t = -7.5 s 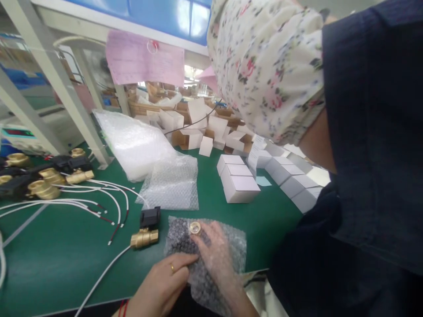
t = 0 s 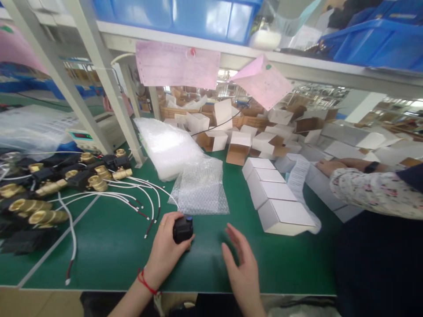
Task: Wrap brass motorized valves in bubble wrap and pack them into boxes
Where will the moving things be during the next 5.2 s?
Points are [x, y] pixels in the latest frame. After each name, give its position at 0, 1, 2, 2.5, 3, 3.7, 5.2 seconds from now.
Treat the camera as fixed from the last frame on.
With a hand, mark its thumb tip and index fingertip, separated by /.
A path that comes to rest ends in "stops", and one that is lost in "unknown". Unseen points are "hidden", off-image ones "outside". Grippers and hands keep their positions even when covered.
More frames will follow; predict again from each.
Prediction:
brass valve with black actuator: [182, 230] [195, 253] [191, 250] [195, 253] [168, 253] [165, 256] [155, 249]
left hand: [188, 231]/[183, 217] [188, 263]/[191, 242] [186, 264]/[182, 245] [181, 269]/[180, 253] [175, 253]/[166, 237] [155, 243]/[178, 237] [151, 246]/[166, 244]
right hand: [224, 245]/[227, 228] [192, 274]/[202, 248] [190, 263]/[199, 233] [188, 270]/[203, 235] [183, 277]/[186, 245] [159, 290]/[170, 267] [202, 259]/[197, 263]

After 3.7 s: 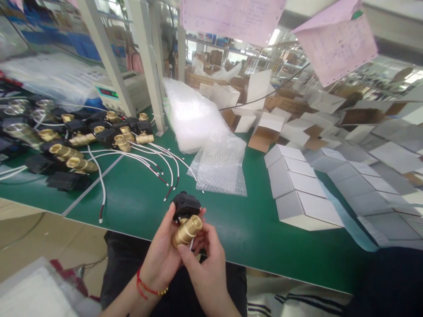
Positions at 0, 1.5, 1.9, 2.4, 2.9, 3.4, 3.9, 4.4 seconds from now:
brass valve with black actuator: [187, 218] [177, 210] [185, 213] [182, 220] [181, 212] [191, 222] [194, 223] [198, 225]
left hand: [175, 206]/[197, 205] [171, 207]/[187, 208] [183, 206]/[178, 199] [186, 216]/[179, 205] [179, 203]/[173, 197] [192, 217]/[185, 208] [193, 217]/[185, 208] [197, 215]/[193, 208]
right hand: [180, 245]/[189, 229] [223, 229]/[216, 231] [196, 249]/[196, 266] [198, 253]/[203, 270] [203, 245]/[190, 246] [204, 223]/[209, 237] [207, 219]/[214, 233] [209, 227]/[211, 221]

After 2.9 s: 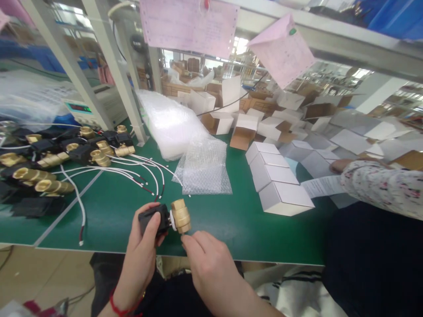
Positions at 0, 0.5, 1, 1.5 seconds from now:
brass valve with black actuator: [165, 219] [176, 228] [178, 228] [183, 229]
left hand: [161, 211]/[157, 206] [176, 222]/[170, 215] [178, 222]/[170, 215] [182, 219]/[179, 214]
right hand: [190, 248]/[178, 252] [186, 226]/[195, 239] [190, 222]/[199, 234] [193, 229]/[196, 223]

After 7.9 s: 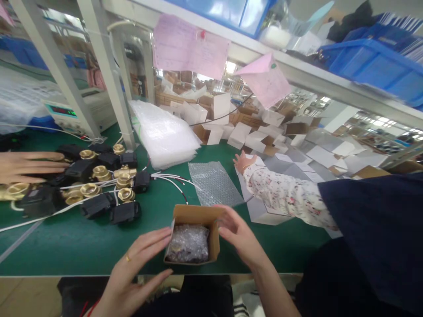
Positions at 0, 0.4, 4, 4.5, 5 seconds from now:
white cardboard box: [193, 237] [187, 249] [265, 172] stops
brass valve with black actuator: [126, 207] [126, 207] [126, 207] [164, 203] [183, 232]
brass valve with black actuator: [96, 202] [96, 202] [96, 202] [127, 206] [148, 242]
left hand: [168, 261]/[171, 238] [167, 261]/[175, 260] [226, 273]/[228, 269] [151, 210]/[154, 202] [153, 248]/[163, 231]
right hand: [214, 225]/[211, 214] [188, 280]/[180, 249] [260, 172]/[269, 166] [170, 210]/[174, 190] [194, 242]/[189, 218]

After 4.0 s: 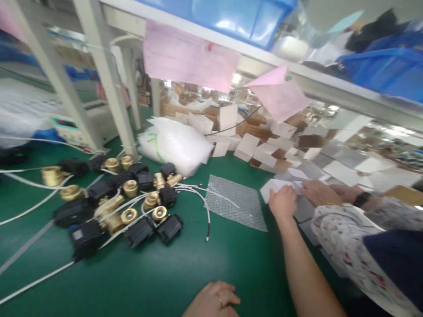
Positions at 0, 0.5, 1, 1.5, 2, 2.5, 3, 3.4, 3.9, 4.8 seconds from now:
brass valve with black actuator: [167, 225] [173, 224] [194, 260] [213, 273] [205, 272] [207, 270] [202, 273] [201, 280] [212, 278] [206, 304]
brass valve with black actuator: [137, 227] [133, 229] [148, 278] [146, 276] [156, 278] stops
left hand: outside [145, 244]/[150, 233] [144, 297]/[158, 273] [188, 304]/[193, 277] [201, 305]/[203, 277] [210, 301]/[207, 270] [213, 301]/[206, 278] [215, 304]/[204, 281] [219, 307]/[208, 263] outside/[222, 281]
right hand: [272, 190]/[282, 184] [169, 238]/[175, 213] [195, 286]/[190, 251] [219, 299]/[219, 267] [204, 294]/[211, 260] [215, 295]/[216, 253] [213, 298]/[211, 256] [203, 311]/[208, 261] [208, 288]/[226, 273] outside/[216, 274]

